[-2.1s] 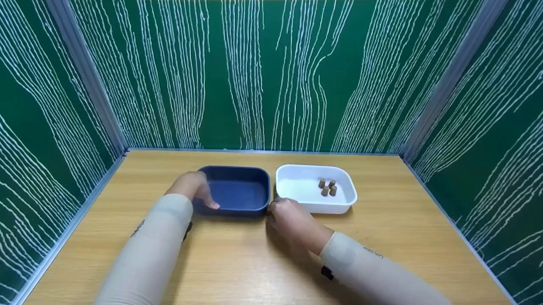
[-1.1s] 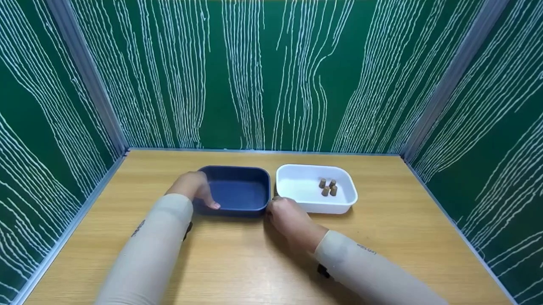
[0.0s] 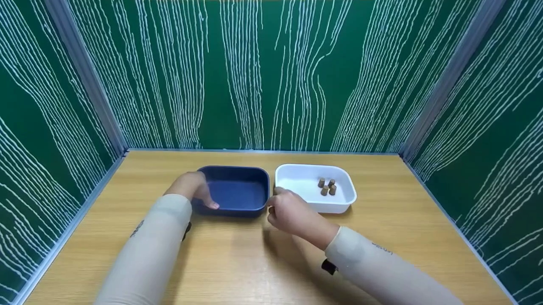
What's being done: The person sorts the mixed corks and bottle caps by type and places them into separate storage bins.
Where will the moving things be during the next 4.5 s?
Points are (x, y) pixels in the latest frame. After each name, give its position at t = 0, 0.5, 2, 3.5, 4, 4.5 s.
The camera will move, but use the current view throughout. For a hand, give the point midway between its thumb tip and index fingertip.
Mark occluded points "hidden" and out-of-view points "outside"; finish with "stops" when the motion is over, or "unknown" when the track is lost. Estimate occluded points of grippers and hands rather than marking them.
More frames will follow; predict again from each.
right hand: (282, 209) (290, 194) (329, 183) (326, 177) (327, 171) (327, 176)

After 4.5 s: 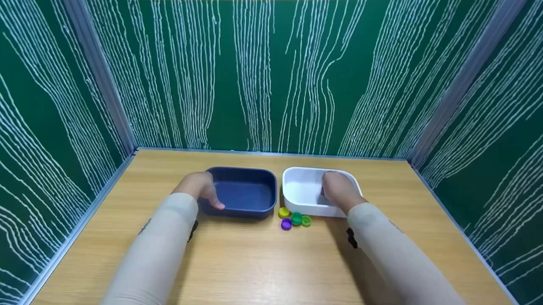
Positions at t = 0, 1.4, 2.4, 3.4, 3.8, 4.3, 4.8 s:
purple bottle cap: (286, 225) (286, 225) (286, 225) (282, 219) (280, 217) (276, 196) (266, 184)
right hand: (335, 181) (308, 188) (293, 227) (296, 227) (289, 218) (284, 198) (274, 186)

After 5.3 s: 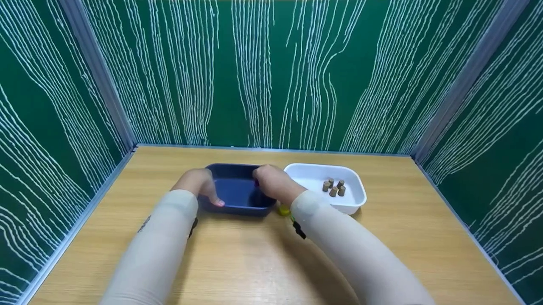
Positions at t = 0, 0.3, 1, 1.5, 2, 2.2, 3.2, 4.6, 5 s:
right hand: (269, 181) (266, 182) (266, 183) (263, 186) (272, 186) (284, 186) (307, 211) (306, 220) (307, 222)

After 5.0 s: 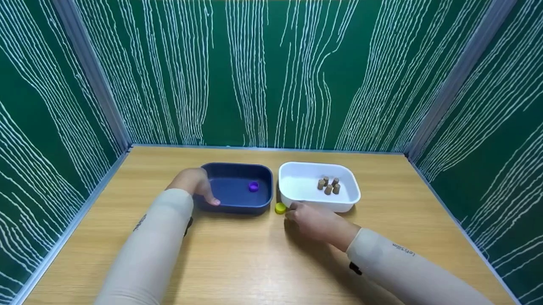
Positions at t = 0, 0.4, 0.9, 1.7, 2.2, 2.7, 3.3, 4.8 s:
dark green bottle cap: hidden (291, 220) (286, 206) (259, 191) (251, 190) hidden hidden (253, 195)
right hand: (303, 219) (302, 223) (293, 209) (267, 193) (262, 190) (262, 191) (263, 190) (297, 202)

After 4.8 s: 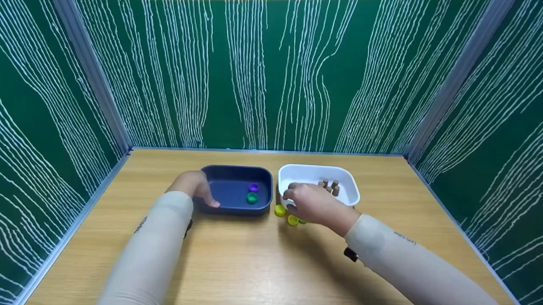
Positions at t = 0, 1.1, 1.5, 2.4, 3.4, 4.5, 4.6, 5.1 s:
yellow bottle cap: (293, 220) (293, 220) hidden hidden hidden (250, 185) (248, 186) (243, 193)
right hand: (296, 204) (307, 223) (304, 223) (302, 222) unknown

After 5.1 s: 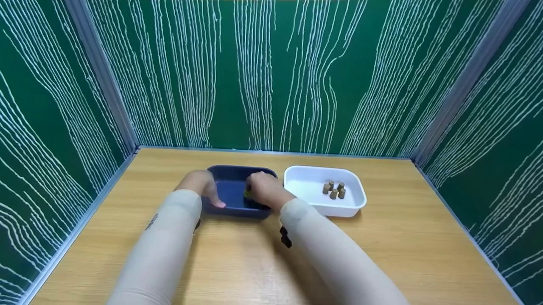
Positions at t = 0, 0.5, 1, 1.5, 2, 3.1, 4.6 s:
right hand: (259, 191) (260, 193) (274, 189) (297, 192) (311, 209) (315, 225) (318, 227)

